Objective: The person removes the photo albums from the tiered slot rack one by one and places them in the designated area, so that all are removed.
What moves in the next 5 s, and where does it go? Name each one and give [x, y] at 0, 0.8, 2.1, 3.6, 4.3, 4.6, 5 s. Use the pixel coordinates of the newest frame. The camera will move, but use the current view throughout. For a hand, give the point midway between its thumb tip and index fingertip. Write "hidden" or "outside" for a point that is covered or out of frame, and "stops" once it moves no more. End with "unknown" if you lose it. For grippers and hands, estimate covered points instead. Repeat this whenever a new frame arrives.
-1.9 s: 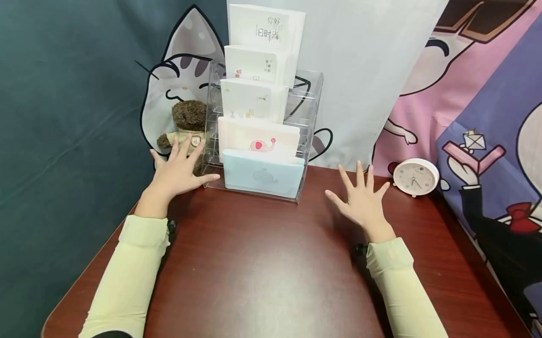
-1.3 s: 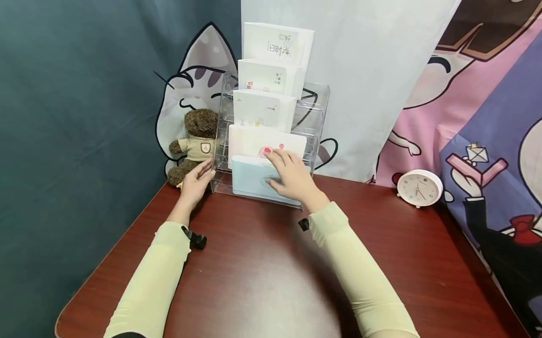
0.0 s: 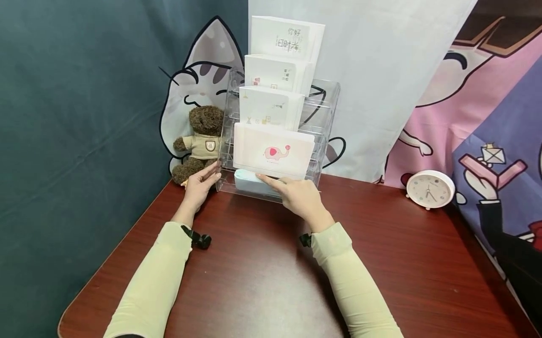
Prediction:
light blue photo album: [269, 185] [271, 173] [369, 173] [347, 203] [347, 203] [345, 204] [341, 205]
right hand: [270, 180] [274, 170] [385, 163] [362, 193] [359, 193] [358, 194] [353, 198]

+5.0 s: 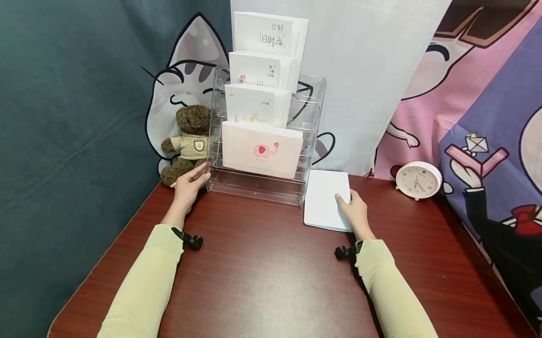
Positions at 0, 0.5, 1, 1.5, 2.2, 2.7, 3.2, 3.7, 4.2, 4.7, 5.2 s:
pink elephant photo album: [262, 149] [262, 149] [262, 149] [262, 149] [262, 149] [262, 149] [260, 151] [259, 152] [257, 155] [256, 157] [253, 159]
right hand: [344, 192] [344, 195] [343, 195] [342, 184] [299, 149] [253, 137] [255, 136] [249, 142] [244, 146] [243, 150] [247, 156]

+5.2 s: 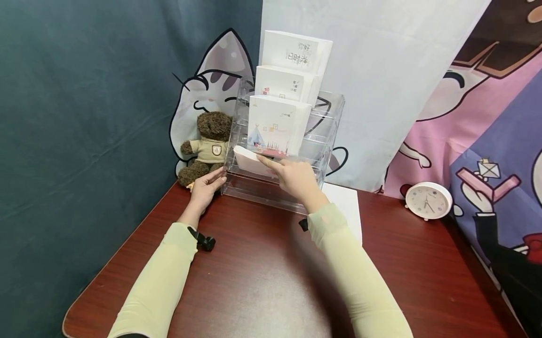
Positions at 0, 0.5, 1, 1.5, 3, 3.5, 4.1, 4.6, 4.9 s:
pink elephant photo album: [269, 166] [270, 170] [271, 175] [271, 162] [344, 173] [377, 186] [393, 212] [387, 222] [386, 222]
right hand: [266, 163] [271, 171] [272, 178] [286, 169] [366, 176] [400, 187] [419, 207] [411, 216] [410, 217]

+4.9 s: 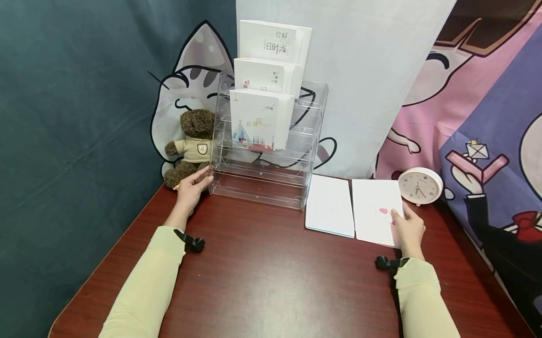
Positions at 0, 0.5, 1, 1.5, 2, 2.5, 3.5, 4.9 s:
right hand: [401, 205] [399, 206] [396, 208] [396, 208] [393, 211] [393, 213] [382, 199] [315, 146]

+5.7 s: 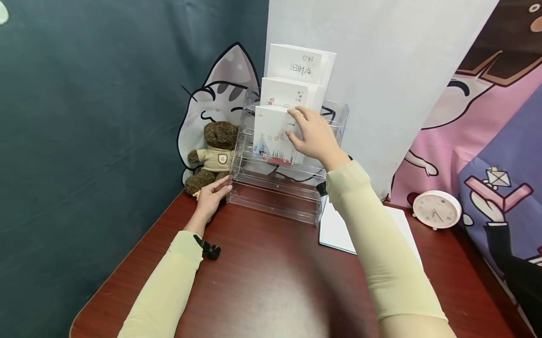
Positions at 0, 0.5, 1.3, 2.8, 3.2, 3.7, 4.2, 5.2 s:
white photo album with tent illustration: [279, 136] [280, 137] [279, 141] [278, 144] [282, 145] [289, 153] [277, 183] [265, 214]
right hand: [287, 119] [283, 120] [275, 127] [278, 140] [282, 142] [294, 152] [292, 182] [277, 202]

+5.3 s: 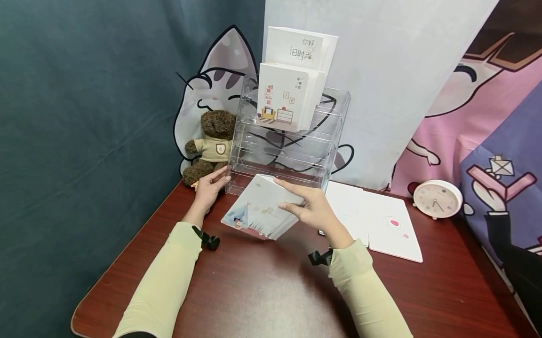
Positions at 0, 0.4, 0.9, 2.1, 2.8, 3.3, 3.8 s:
white photo album with tent illustration: [263, 207] [263, 217] [261, 244] [258, 246] stops
right hand: [277, 194] [277, 196] [268, 216] [268, 220] stops

